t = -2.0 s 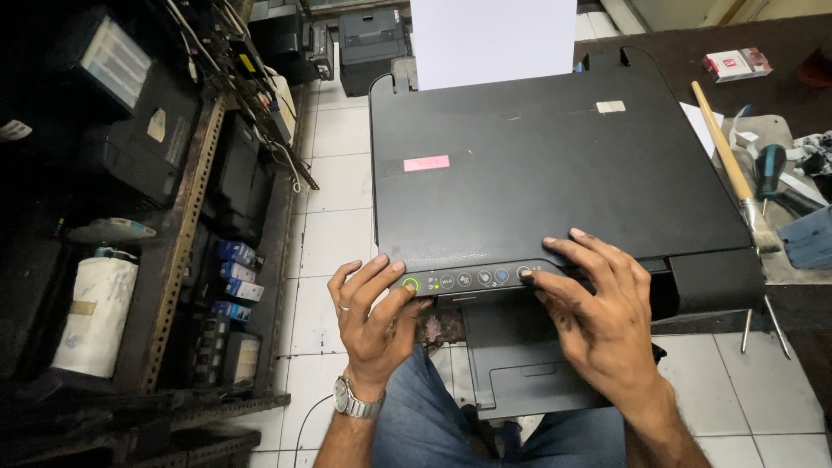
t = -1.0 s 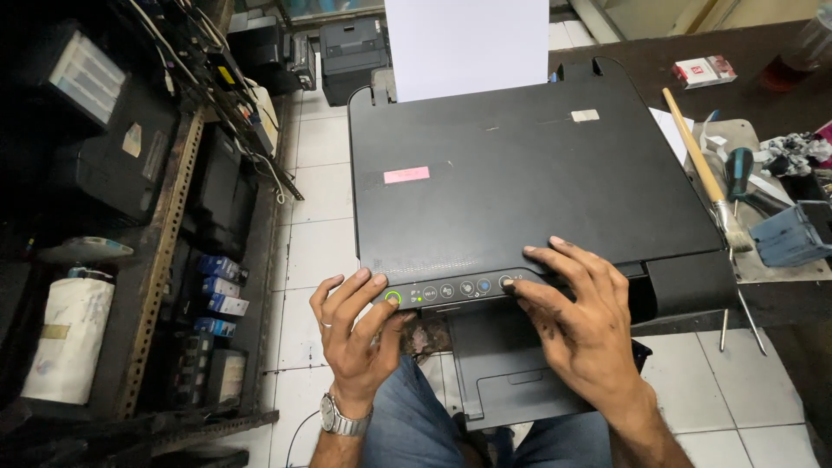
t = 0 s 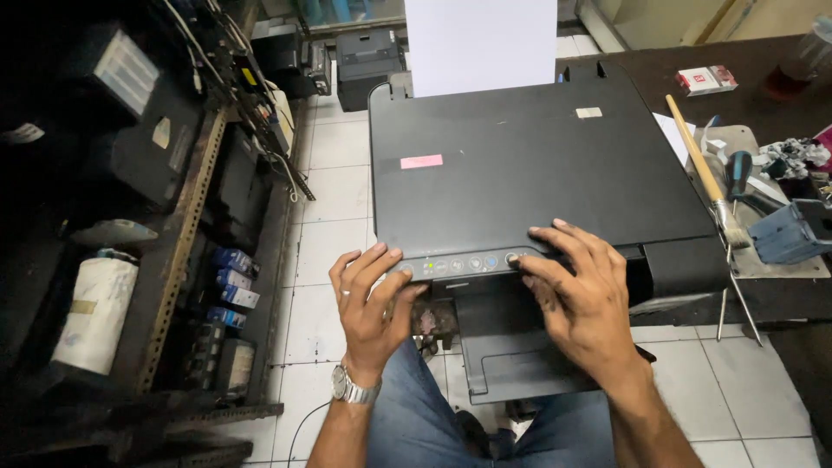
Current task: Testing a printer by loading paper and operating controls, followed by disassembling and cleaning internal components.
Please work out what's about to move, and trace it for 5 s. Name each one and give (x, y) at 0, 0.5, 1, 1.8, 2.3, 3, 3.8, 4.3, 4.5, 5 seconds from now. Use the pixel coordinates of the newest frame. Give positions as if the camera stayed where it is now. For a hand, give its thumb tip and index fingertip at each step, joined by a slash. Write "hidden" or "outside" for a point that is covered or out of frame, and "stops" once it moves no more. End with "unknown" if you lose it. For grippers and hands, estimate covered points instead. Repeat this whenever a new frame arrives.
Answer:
left hand: (422, 281)/(411, 273) (423, 280)/(409, 269) (423, 281)/(409, 270) (422, 280)/(409, 269) (420, 281)/(364, 262) (365, 315)/(291, 300) (339, 440)/(341, 434) (449, 393)/(469, 412) (488, 375)/(503, 420) (498, 406)/(467, 422)
right hand: (527, 276)/(519, 264) (524, 274)/(516, 259) (523, 275)/(517, 258) (524, 274)/(517, 260) (523, 275)/(516, 261) (524, 276)/(518, 263) (527, 278)/(517, 264) (537, 278)/(522, 264) (537, 278)/(524, 264) (543, 284)/(524, 264)

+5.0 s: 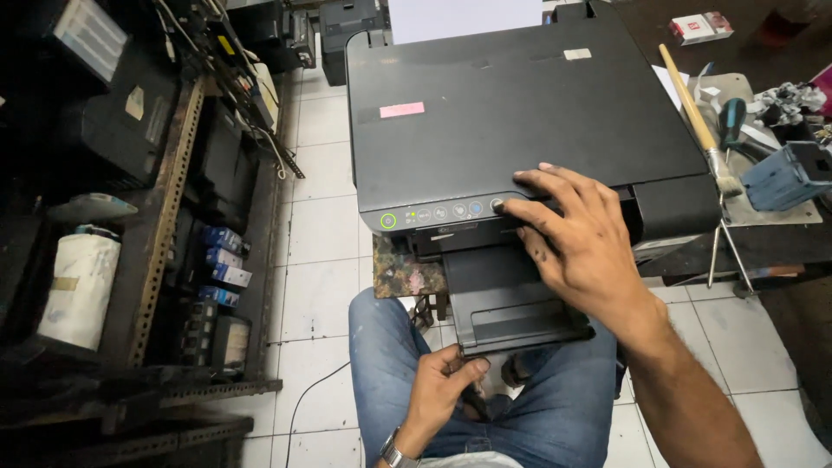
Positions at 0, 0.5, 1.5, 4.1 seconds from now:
black printer output tray: (510, 306) (508, 310) (493, 322) (497, 323)
left hand: (487, 362)/(457, 379) (463, 362)/(455, 368) (459, 383)/(457, 383) (472, 391)/(461, 401)
right hand: (528, 230)/(507, 209) (547, 233)/(508, 206) (555, 227)/(503, 206) (545, 220)/(498, 204)

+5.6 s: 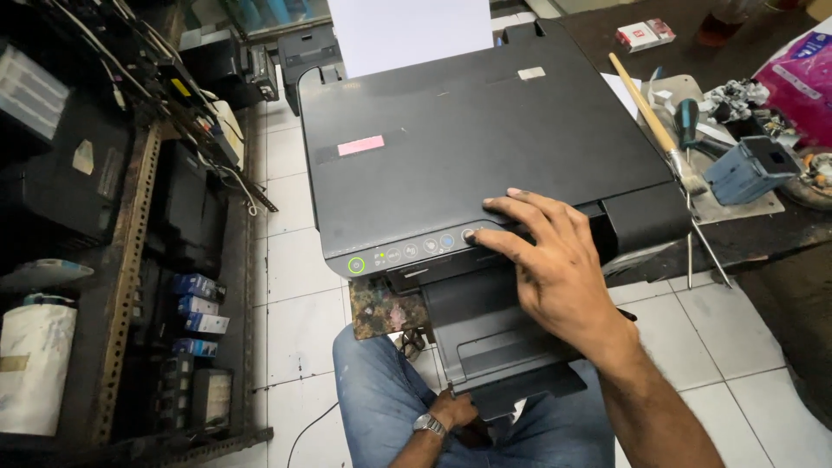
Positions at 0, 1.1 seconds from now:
black printer output tray: (497, 341) (399, 335)
left hand: (470, 410)/(465, 417) (449, 412)/(431, 414)
right hand: (532, 255)/(479, 236) (827, 343)/(826, 339)

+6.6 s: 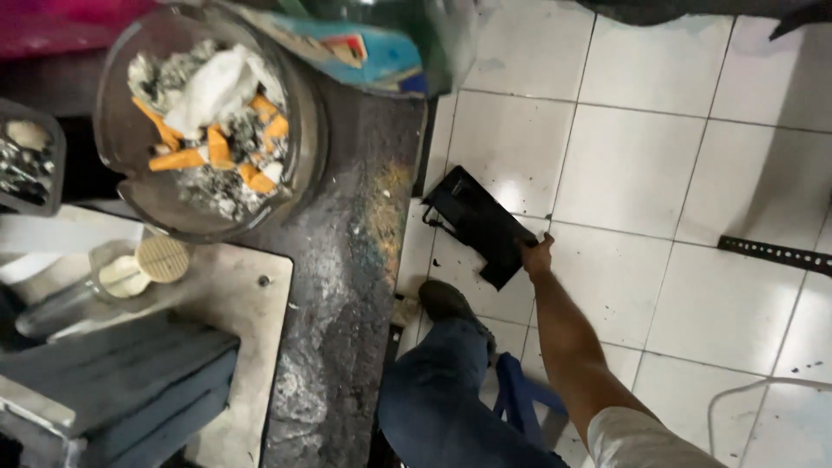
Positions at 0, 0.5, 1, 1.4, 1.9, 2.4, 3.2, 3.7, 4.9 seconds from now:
black plastic panel with cutout: (484, 224) (480, 225) (572, 289) outside outside (792, 436) outside outside outside
curved black printer side cover: (478, 234) (473, 236) (548, 292) (682, 466) outside outside outside outside outside
right hand: (516, 237)/(546, 235) (509, 245)/(529, 239) (648, 338)/(644, 302) outside outside outside unknown

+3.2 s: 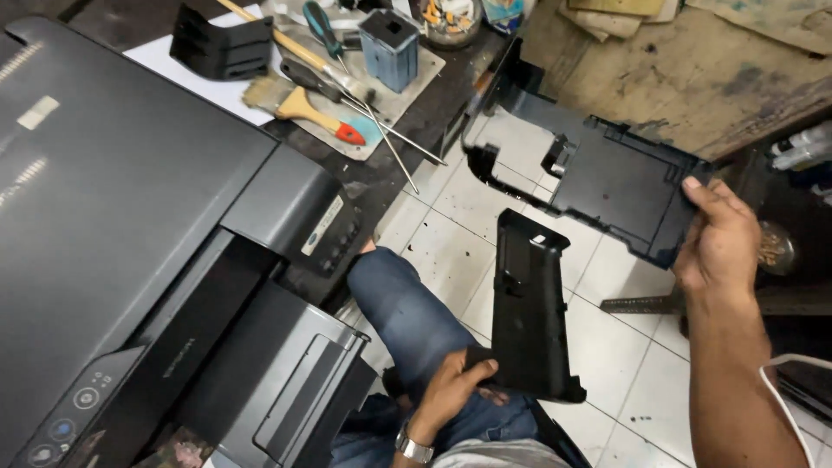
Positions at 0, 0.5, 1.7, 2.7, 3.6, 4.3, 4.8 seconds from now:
black plastic panel with cutout: (608, 175) (657, 182) (658, 174) (534, 180) (562, 197) (565, 177) (550, 175)
curved black printer side cover: (530, 306) (529, 306) (30, 325) (21, 308) stops
left hand: (498, 362)/(502, 372) (487, 370)/(478, 386) outside outside/(399, 450) outside outside outside
right hand: (686, 184)/(718, 215) (747, 197)/(779, 241) (745, 201)/(753, 217) (617, 198)/(622, 200) (631, 230)/(628, 225) (635, 193)/(640, 188) (602, 204)/(597, 197)

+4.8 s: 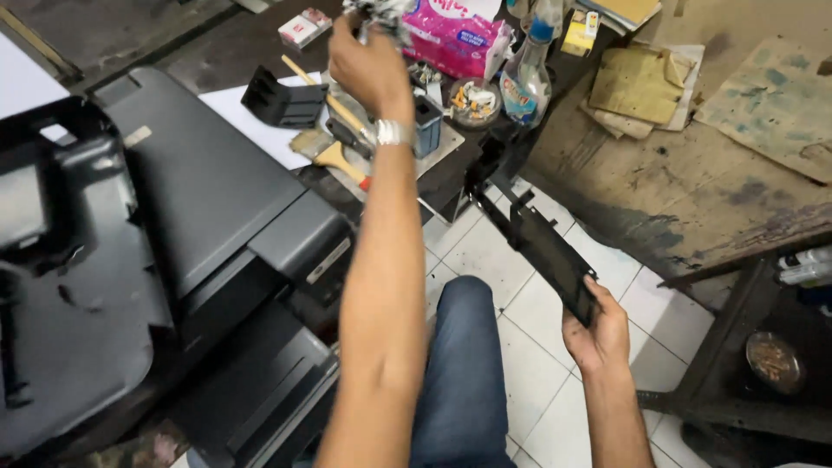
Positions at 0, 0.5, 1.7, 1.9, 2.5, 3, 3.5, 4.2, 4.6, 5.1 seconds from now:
black plastic panel with cutout: (543, 247) (543, 286) (546, 291) (543, 289) (550, 285) (553, 281) (571, 291) (555, 293) (555, 297) (550, 287)
crumpled ink-stained tissue: (381, 18) (473, 235) (449, 234) (446, 242) (460, 269) (442, 286) (444, 260) (439, 264) (452, 281) (498, 312)
left hand: (369, 35)/(354, 16) (460, 250)/(447, 234) (427, 243)/(438, 217) (435, 254)/(433, 237) (452, 286)/(446, 269) (441, 302)/(436, 283) (439, 269)/(429, 252) (444, 287)/(437, 268) (453, 295)/(451, 283) (493, 331)/(493, 315)
right hand: (587, 280)/(584, 274) (582, 317)/(578, 309) (600, 329)/(606, 325) (596, 327)/(599, 312) (599, 333)/(630, 333) (595, 327)/(589, 309) (619, 339)/(623, 331) (615, 342)/(644, 338) (612, 342)/(635, 329) (599, 342)/(610, 329)

